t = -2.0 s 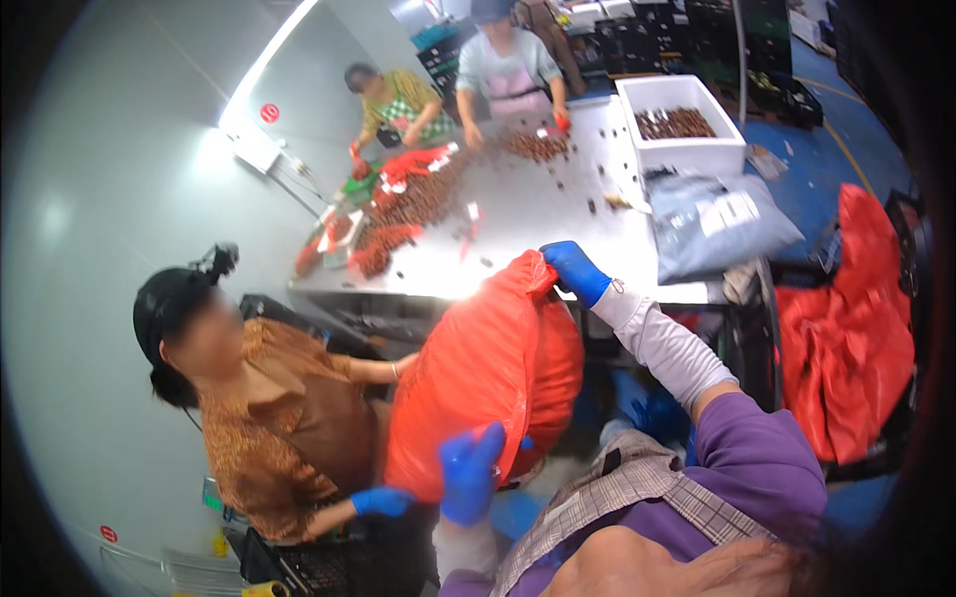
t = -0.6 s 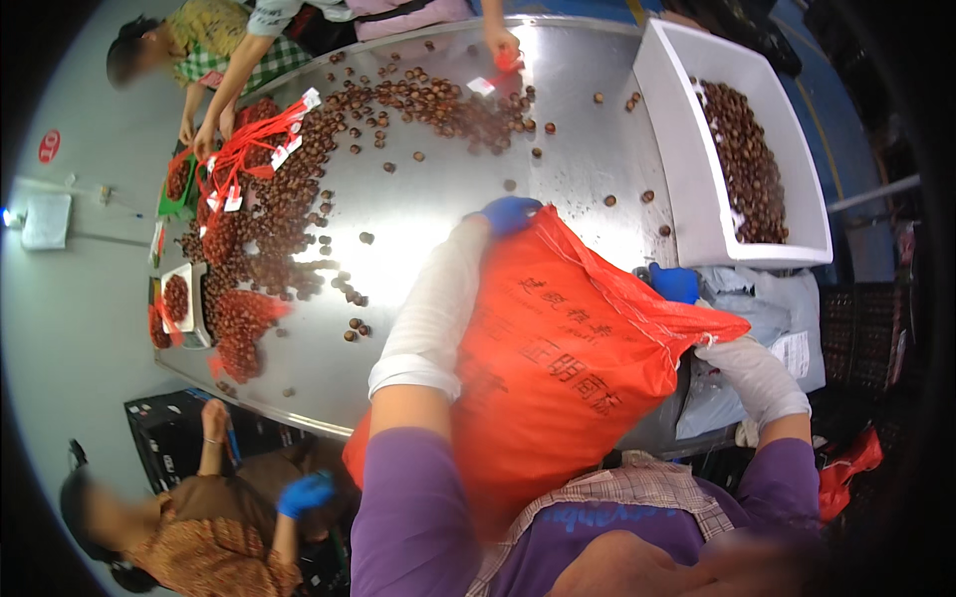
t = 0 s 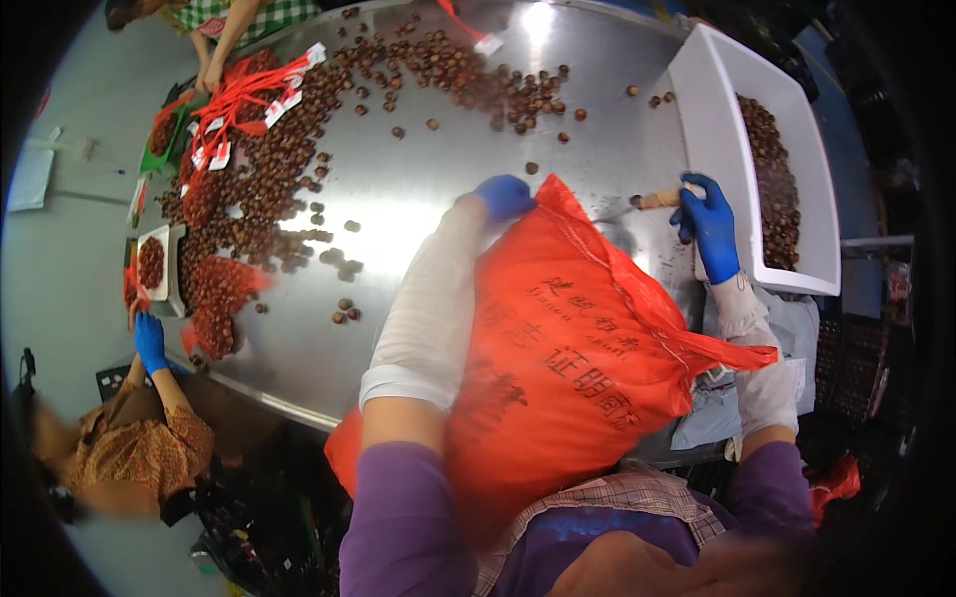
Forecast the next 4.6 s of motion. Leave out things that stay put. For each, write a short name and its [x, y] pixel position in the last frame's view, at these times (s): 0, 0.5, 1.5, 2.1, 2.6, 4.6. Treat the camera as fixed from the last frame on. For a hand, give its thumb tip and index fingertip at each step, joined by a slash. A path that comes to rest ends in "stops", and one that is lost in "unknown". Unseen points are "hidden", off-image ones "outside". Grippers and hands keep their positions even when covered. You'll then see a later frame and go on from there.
red woven sack: [545, 358] [557, 354] [550, 388] [521, 378] [532, 387] [555, 398]
wooden-handled knife: [635, 204] [627, 242] [750, 308] [709, 289] [680, 318] [698, 353]
left hand: [531, 203]/[523, 207] [534, 185]/[524, 194] [619, 285]/[627, 253] [575, 388]/[598, 381] [611, 365]/[614, 351] [686, 316]/[664, 316]
right hand: [685, 192]/[682, 180] [637, 245]/[640, 233] [723, 329]/[723, 309] [694, 340]/[688, 327] [677, 358]/[676, 336] [698, 365]/[708, 363]

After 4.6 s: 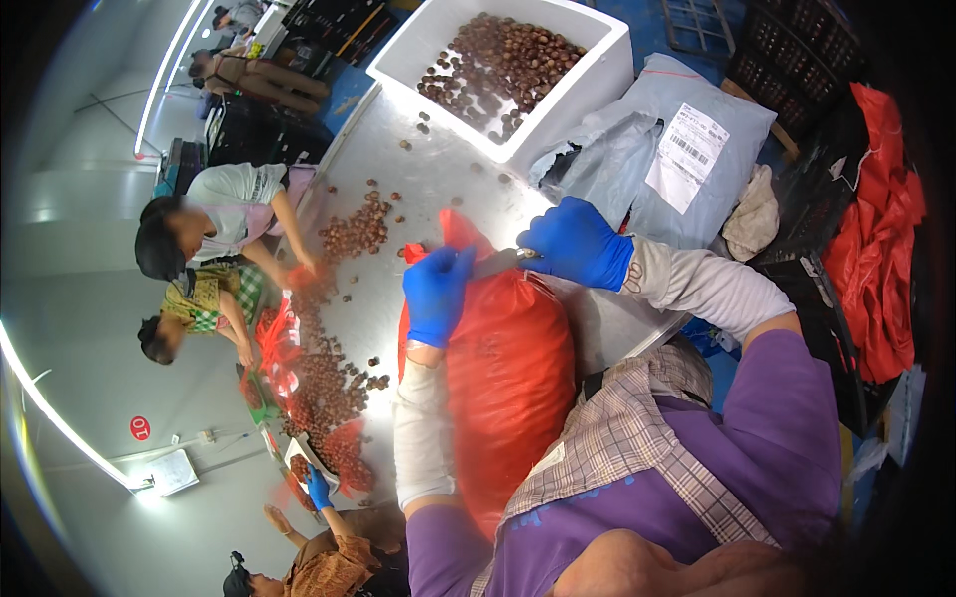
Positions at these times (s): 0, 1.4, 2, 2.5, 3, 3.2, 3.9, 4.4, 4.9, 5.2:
red woven sack: [496, 366] [483, 370] [494, 367] [495, 360] [493, 358] [495, 356] [477, 357] [481, 361] stops
wooden-handled knife: [508, 258] [546, 263] [576, 294] [558, 286] [552, 283] [546, 268] [583, 291] hidden hidden hidden
white stitching string: hidden [530, 272] hidden hidden hidden hidden [518, 270] [525, 280] [532, 292] [527, 294]
left hand: [467, 254]/[462, 268] [525, 295]/[531, 285] [497, 271]/[506, 270] [510, 269]/[520, 268] [510, 274]/[519, 273] [479, 290]/[490, 289] [589, 340]/[574, 321] [530, 299]/[522, 295] [526, 298]/[524, 300] [518, 299]/[520, 305]
right hand: [528, 260]/[538, 249] [553, 272]/[550, 259] [604, 304]/[611, 289] [579, 296]/[586, 278] [568, 294]/[575, 277] [582, 267]/[583, 249] [583, 270]/[578, 253] [551, 255]/[551, 249] [543, 293]/[537, 283] [539, 293]/[537, 287]

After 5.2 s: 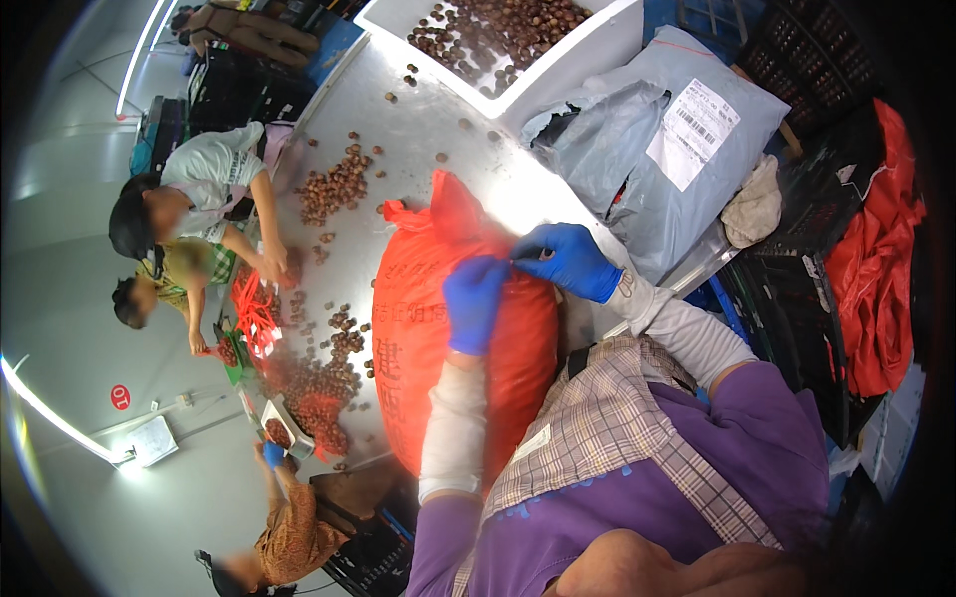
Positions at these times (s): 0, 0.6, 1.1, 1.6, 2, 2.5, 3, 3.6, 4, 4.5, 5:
white stitching string: [511, 260] [528, 246] [507, 234] [507, 241] [502, 226] [497, 240] [524, 237] [819, 79] hidden hidden hidden
left hand: [501, 265]/[504, 271] [500, 271]/[503, 278] [490, 221]/[485, 231] [469, 248]/[469, 243] [473, 248]/[474, 242] [484, 248]/[487, 243] [481, 247]/[483, 246] [481, 237]/[486, 239] [488, 237]/[491, 230] [500, 240]/[504, 238] [495, 241]/[497, 240]
right hand: [524, 260]/[522, 253] [551, 251]/[550, 240] [502, 213]/[497, 200] [506, 218]/[499, 210] [507, 205]/[504, 198] [510, 229]/[506, 226] [568, 183]/[556, 178] [862, 260]/[860, 249] [516, 213]/[505, 205] [550, 253]/[558, 250] [514, 227]/[514, 223]

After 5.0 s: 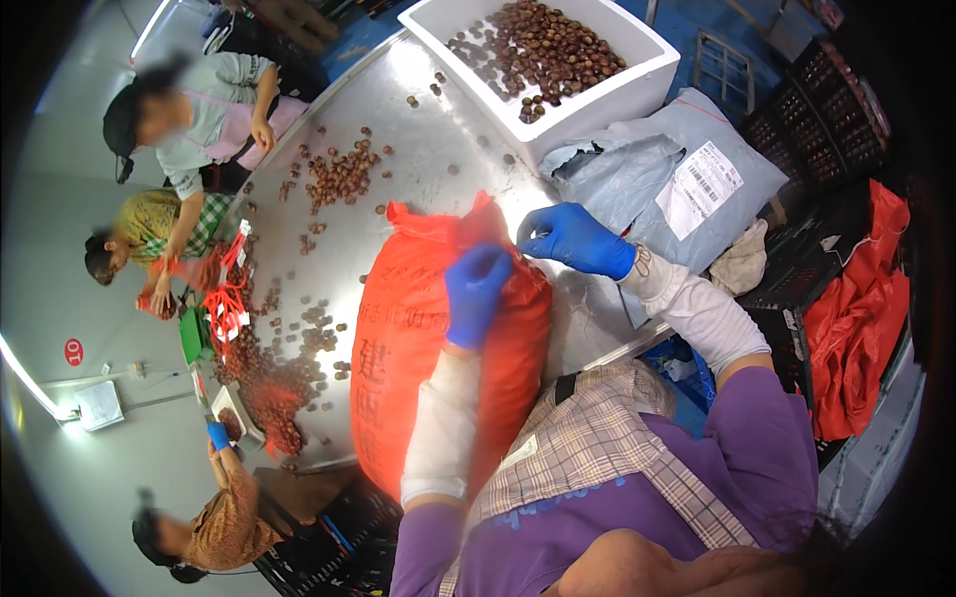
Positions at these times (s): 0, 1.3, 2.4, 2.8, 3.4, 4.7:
white stitching string: hidden [542, 278] [379, 539] [407, 302] [426, 277] [416, 272]
left hand: [503, 260]/[505, 258] [534, 258]/[532, 237] [184, 532]/[178, 529] [508, 254]/[512, 240] [535, 245]/[536, 241] [523, 243]/[524, 242]
right hand: [526, 248]/[525, 245] [599, 231]/[592, 226] [567, 225]/[569, 239] [548, 232]/[548, 239] [547, 224]/[551, 236] [543, 225]/[541, 238]

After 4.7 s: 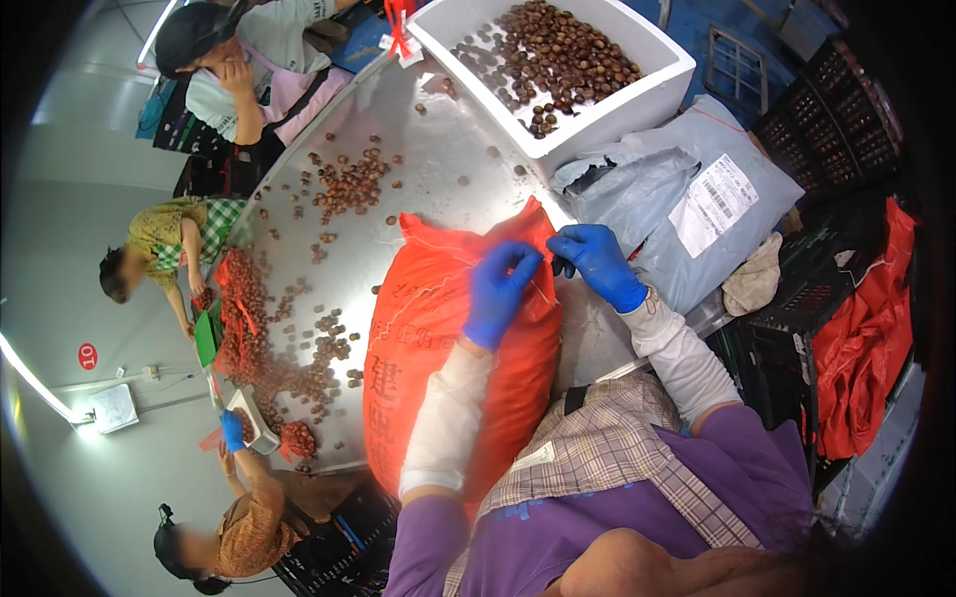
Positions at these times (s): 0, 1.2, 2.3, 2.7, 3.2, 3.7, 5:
white stitching string: [426, 291] [424, 304] [436, 296] [428, 297] [433, 299] [446, 294] [438, 292]
left hand: [534, 262]/[534, 261] [540, 257]/[532, 272] [546, 296]/[552, 285] [542, 289]/[538, 288] [545, 294]/[533, 296] [520, 294]/[523, 298] [523, 292]/[524, 292]
right hand: [554, 243]/[552, 255] [568, 225]/[566, 239] [568, 285]/[566, 284] [561, 275]/[561, 285] [565, 263]/[565, 261] [548, 297]/[547, 289] [554, 289]/[556, 286]

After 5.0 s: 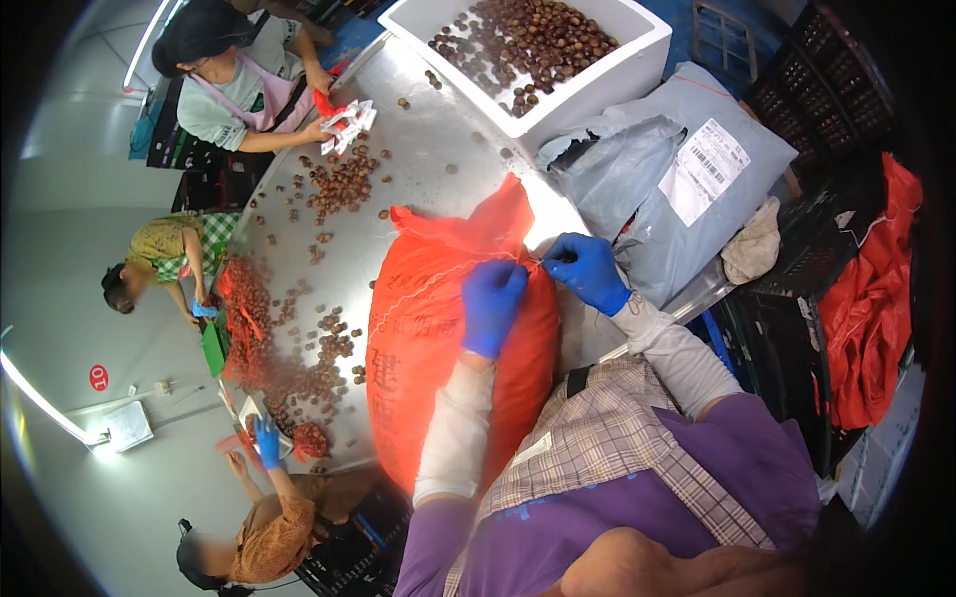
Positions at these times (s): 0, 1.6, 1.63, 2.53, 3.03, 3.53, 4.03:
red woven sack: [460, 331] [454, 345] [454, 345] [487, 309] [490, 314] [485, 307] [485, 307]
wooden-handled knife: hidden hidden hidden hidden [643, 241] [403, 213] [404, 217]
white stitching string: [430, 279] [398, 294] [402, 282] [431, 290] [442, 294] [452, 296] [453, 297]
left hand: [516, 273]/[517, 273] [371, 266]/[377, 264] [354, 264]/[359, 260] [405, 227]/[401, 233] [412, 231]/[413, 232] [405, 222]/[403, 220] [398, 213]/[401, 212]
right hand: [547, 268]/[549, 264] [607, 215]/[602, 220] [608, 226]/[601, 231] [576, 273]/[574, 251] [655, 266]/[653, 250] [417, 199]/[419, 187] [413, 197]/[413, 195]

